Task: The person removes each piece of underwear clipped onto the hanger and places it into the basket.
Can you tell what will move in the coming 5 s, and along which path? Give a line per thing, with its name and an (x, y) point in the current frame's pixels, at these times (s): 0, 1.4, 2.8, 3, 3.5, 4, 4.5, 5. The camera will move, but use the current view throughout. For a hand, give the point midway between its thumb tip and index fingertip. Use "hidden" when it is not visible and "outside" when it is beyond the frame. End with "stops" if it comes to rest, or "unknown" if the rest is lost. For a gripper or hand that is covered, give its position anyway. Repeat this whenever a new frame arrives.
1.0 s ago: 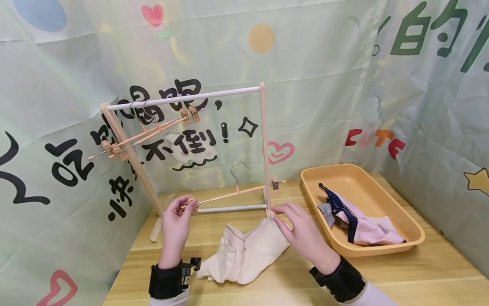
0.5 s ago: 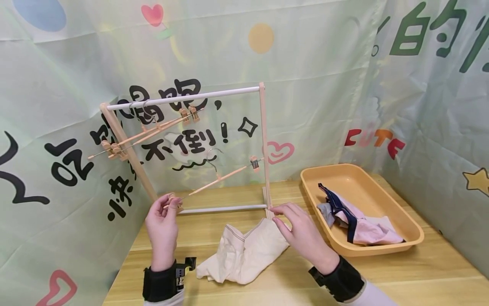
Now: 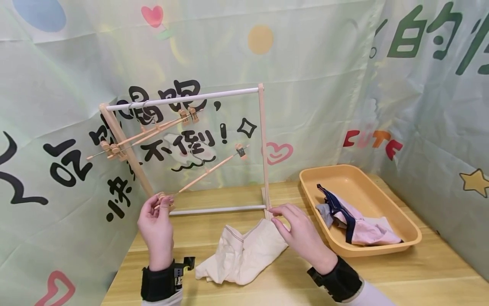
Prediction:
wooden clip hanger: (204, 174) (173, 139) (170, 130) (170, 130) (172, 132) (172, 135) (175, 134) (177, 134)
left hand: (167, 195) (134, 162) (141, 140) (142, 140) (144, 141) (144, 144) (147, 145) (151, 148)

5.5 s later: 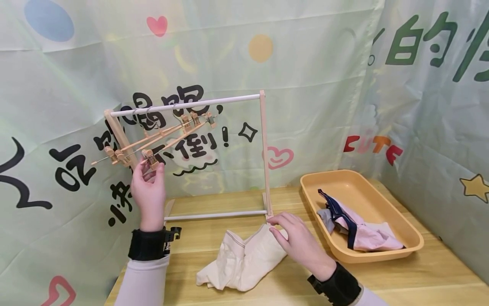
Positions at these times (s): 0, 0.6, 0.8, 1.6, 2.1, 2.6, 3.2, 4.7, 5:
left hand: (156, 160) (159, 171) (161, 174) (200, 201) (213, 209) (218, 213) (222, 215) stops

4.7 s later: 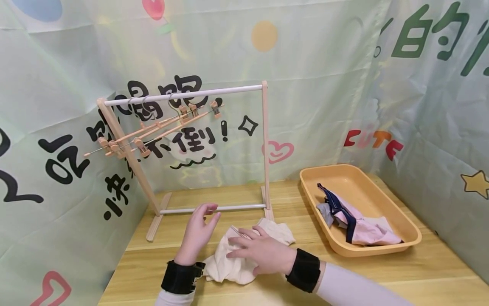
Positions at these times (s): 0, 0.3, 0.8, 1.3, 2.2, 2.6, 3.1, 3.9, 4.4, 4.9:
cream underwear: (243, 253) (243, 253) (244, 253) (245, 251) (245, 253) (254, 244) (271, 223) (315, 180) (334, 187) (344, 199)
right hand: (245, 268) (246, 267) (246, 266) (246, 258) (254, 245) (262, 232) (282, 211) (334, 171) (350, 174) (361, 189)

